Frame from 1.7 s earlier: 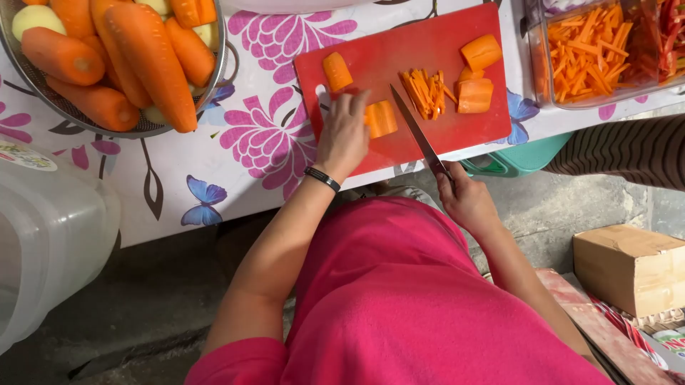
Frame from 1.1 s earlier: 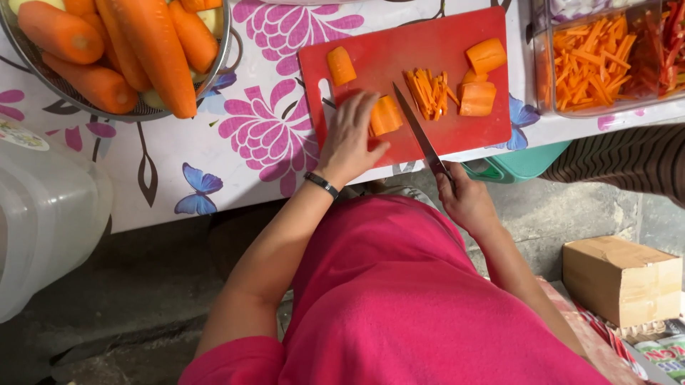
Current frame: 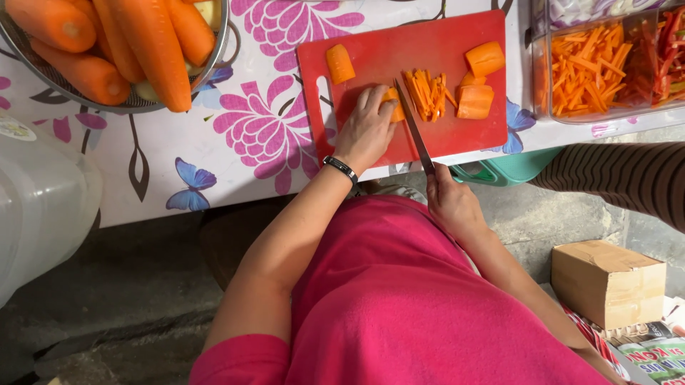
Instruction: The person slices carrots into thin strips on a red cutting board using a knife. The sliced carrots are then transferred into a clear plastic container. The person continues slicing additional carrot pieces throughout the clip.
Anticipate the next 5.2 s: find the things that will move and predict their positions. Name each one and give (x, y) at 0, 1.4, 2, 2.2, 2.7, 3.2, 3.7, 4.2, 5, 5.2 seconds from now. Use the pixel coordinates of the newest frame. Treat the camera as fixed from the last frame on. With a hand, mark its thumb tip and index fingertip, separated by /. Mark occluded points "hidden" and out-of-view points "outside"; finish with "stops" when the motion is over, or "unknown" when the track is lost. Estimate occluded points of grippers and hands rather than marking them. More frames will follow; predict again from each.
kitchen knife: (415, 130) (419, 130) (404, 124) (421, 129) (407, 134) (409, 133) (404, 134) (418, 137) (414, 141) (404, 139)
stack of carrot slices: (392, 105) (389, 105) (383, 104) (387, 106) (387, 106) (385, 104) (381, 106) stops
right hand: (433, 181)/(433, 166) (431, 179)/(438, 178) (420, 177)/(426, 176) (437, 190)/(437, 182) (421, 180)/(428, 180) (425, 181)/(433, 177) (419, 183)/(427, 183) (427, 184)/(435, 182) (424, 183)/(431, 181) (420, 186)/(429, 185)

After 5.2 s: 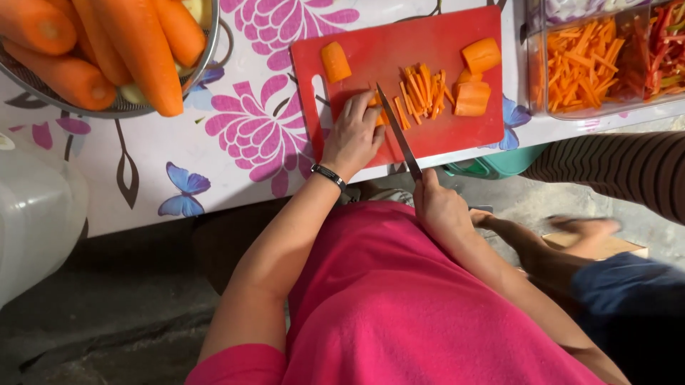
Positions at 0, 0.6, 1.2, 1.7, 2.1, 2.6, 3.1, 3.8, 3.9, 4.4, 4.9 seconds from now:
kitchen knife: (401, 138) (393, 126) (398, 139) (388, 127) (410, 139) (396, 141) (387, 128) (395, 142) (388, 133) (397, 140) (383, 130)
left hand: (380, 126)/(378, 108) (380, 125)/(377, 109) (379, 127)/(378, 112) (379, 126)/(376, 112) (367, 104)/(363, 98) (371, 109)/(366, 112) (370, 108)/(365, 115) (369, 108)/(365, 112) (370, 108)/(364, 112) (367, 111)/(369, 117) (362, 109)/(362, 110)
right hand: (418, 186)/(427, 184) (410, 180)/(416, 179) (416, 186)/(423, 185) (407, 182)/(413, 181) (426, 186)/(434, 186) (418, 187)/(424, 186) (407, 179)/(414, 179) (414, 188)/(421, 187) (410, 183)/(417, 181) (420, 189)/(425, 183) (404, 179)/(410, 178)

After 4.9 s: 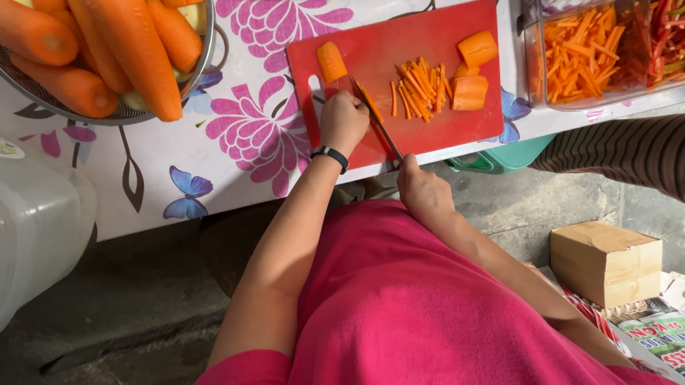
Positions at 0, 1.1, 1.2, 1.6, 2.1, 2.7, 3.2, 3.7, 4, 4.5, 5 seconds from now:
kitchen knife: (381, 126) (468, 131) (471, 132) (464, 130) (449, 138) (415, 135) (405, 129) (424, 158) (454, 148) (490, 162) (435, 142)
pile of carrot strips: (422, 89) (443, 86) (438, 91) (423, 87) stops
flat carrot slab: (469, 93) (469, 93) (469, 93) (469, 93) (469, 93) (469, 93) (469, 93) (469, 93) (469, 93) (480, 85) (370, 70)
left hand: (359, 106)/(359, 107) (421, 126)/(464, 100) (411, 121)/(445, 91) (407, 103)/(389, 101) (392, 101)/(385, 100) (385, 99)/(383, 102) (386, 99)/(384, 101) (387, 102)/(384, 105) (400, 80)/(401, 89) (476, 95)/(481, 88) (382, 76)/(370, 62)
right hand: (404, 175)/(410, 174) (479, 172)/(485, 139) (499, 185)/(503, 152) (490, 182)/(489, 171) (474, 184)/(473, 171) (435, 186)/(429, 146) (430, 187)/(423, 145) (455, 223)/(444, 176) (484, 208)/(475, 166) (519, 214)/(511, 174) (468, 178)/(450, 147)

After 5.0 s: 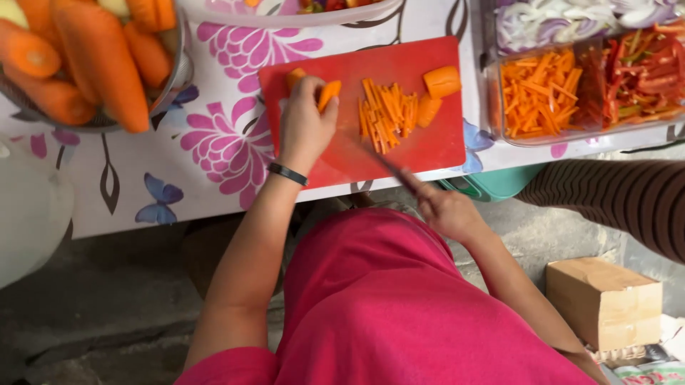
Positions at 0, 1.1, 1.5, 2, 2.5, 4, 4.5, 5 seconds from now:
kitchen knife: (390, 166) (366, 159) (362, 159) (385, 180) (386, 153) (374, 155) (378, 157) (377, 151)
flat carrot slab: (329, 94) (349, 126) (343, 126) (307, 132) stops
flat carrot slab: (442, 81) (442, 81) (442, 81) (445, 81) (397, 71) (345, 116) (348, 120) (343, 122)
left hand: (335, 101)/(324, 88) (341, 141)/(344, 100) (332, 149)/(327, 119) (433, 100)/(433, 83) (381, 67)/(383, 64) (350, 134)/(328, 99) (345, 124)/(340, 89) (334, 108)/(358, 93)
right hand: (419, 203)/(403, 172) (390, 210)/(384, 173) (387, 211)/(381, 175) (393, 213)/(392, 173) (408, 201)/(404, 161) (396, 202)/(394, 166) (401, 202)/(397, 166) (407, 201)/(399, 166)

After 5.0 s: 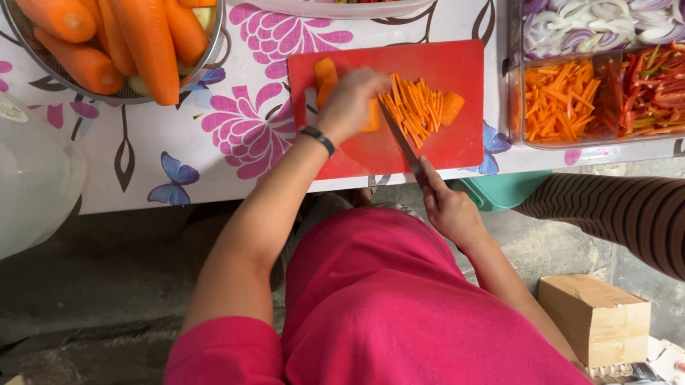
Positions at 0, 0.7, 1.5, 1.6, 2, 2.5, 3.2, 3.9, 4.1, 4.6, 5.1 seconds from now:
kitchen knife: (404, 143) (400, 139) (399, 145) (399, 146) (398, 145) (393, 147) (390, 147) (382, 139) (384, 139) (382, 147) (387, 143)
left hand: (363, 99)/(390, 85) (359, 106)/(358, 94) (369, 122)/(363, 99) (371, 121)/(361, 98) (313, 94)/(317, 68) (374, 134)/(367, 101) (366, 129)/(365, 111) stops
right hand: (430, 194)/(424, 160) (423, 191)/(420, 156) (420, 194)/(416, 158) (421, 193)/(418, 157) (418, 191)/(419, 157) (413, 193)/(409, 158) (405, 194)/(405, 179) (394, 192)/(400, 188) (391, 185)/(399, 184) (392, 195)/(401, 194) (395, 193)/(403, 192)

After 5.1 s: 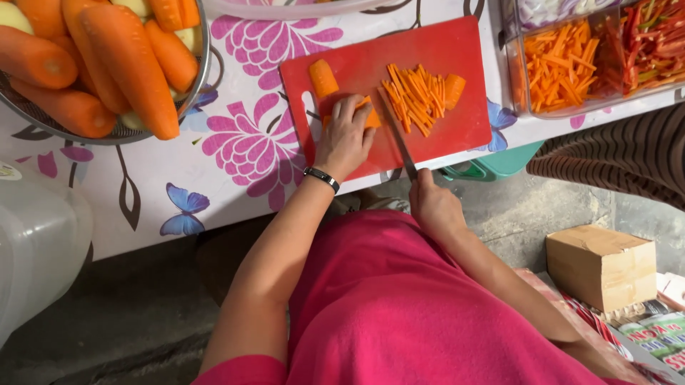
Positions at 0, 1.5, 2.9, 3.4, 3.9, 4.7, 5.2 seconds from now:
kitchen knife: (399, 137) (383, 133) (384, 143) (400, 141) (381, 147) (388, 148) (382, 152)
left hand: (372, 128)/(370, 105) (371, 131)/(366, 109) (363, 125)/(361, 107) (358, 111)/(358, 103) (357, 114)/(354, 115) (359, 113)/(355, 104) (356, 116)/(351, 119)
right hand: (415, 186)/(422, 183) (404, 187)/(409, 184) (404, 189)/(412, 185) (416, 191)/(421, 188) (401, 194)/(408, 193) (408, 193)/(414, 192) (404, 198)/(410, 196)

